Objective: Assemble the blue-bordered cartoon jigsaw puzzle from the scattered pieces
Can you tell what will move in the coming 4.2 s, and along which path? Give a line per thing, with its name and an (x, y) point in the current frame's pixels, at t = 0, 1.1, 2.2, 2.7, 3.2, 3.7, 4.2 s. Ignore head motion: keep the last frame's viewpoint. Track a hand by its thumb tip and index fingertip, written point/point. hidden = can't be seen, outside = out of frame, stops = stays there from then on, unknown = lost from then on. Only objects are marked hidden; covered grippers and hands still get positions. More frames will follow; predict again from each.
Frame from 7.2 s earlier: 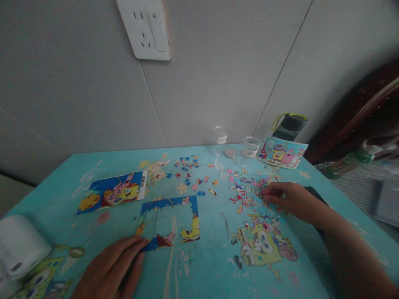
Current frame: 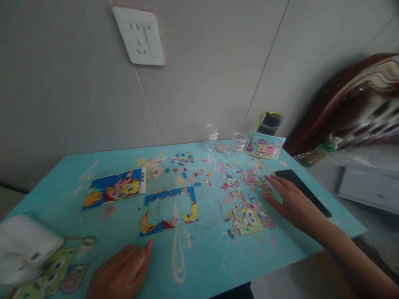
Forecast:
left hand: (146, 252)/(145, 266) (141, 222)/(137, 234) (144, 197)/(139, 215) (189, 257)/(198, 254) (181, 274)/(206, 258) (167, 257)/(183, 243) (98, 251)/(87, 288)
right hand: (267, 196)/(266, 177) (238, 194)/(231, 195) (223, 189)/(215, 187) (176, 274)/(146, 289) (169, 278)/(144, 271) (162, 275)/(143, 229) (204, 236)/(205, 251)

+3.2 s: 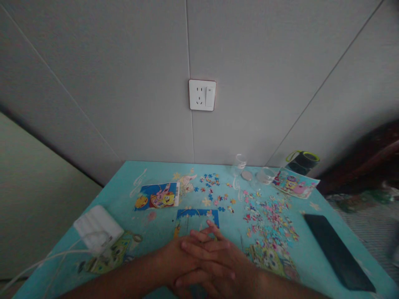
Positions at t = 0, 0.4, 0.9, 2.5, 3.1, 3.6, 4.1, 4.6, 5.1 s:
left hand: (202, 295)/(227, 289) (195, 275)/(211, 270) (147, 252)/(139, 280) unknown
right hand: (195, 296)/(179, 283) (195, 293)/(185, 248) (226, 266)/(225, 281) (280, 245)/(273, 237) (281, 217)/(274, 211) (273, 221)/(269, 218) (292, 220)/(282, 218) (300, 223)/(291, 222) (287, 216)/(278, 210)

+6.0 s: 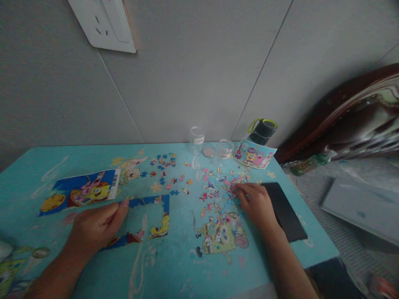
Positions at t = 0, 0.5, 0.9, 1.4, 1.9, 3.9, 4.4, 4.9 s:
right hand: (241, 192)/(235, 187) (244, 189)/(239, 188) (254, 188)/(249, 189) (253, 190)/(248, 189) (246, 201)/(243, 192) (239, 211)/(235, 207) (246, 207)/(243, 203) (246, 206)/(243, 196)

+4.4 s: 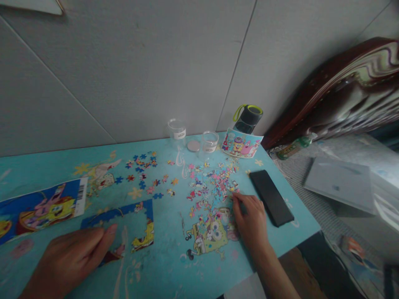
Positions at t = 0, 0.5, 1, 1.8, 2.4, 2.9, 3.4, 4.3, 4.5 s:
right hand: (235, 200)/(232, 196) (236, 199)/(232, 189) (249, 202)/(240, 200) (251, 204)/(244, 202) (234, 198)/(235, 191) (232, 198)/(234, 190) (233, 198)/(234, 191) (254, 208)/(247, 207) (252, 208)/(245, 206)

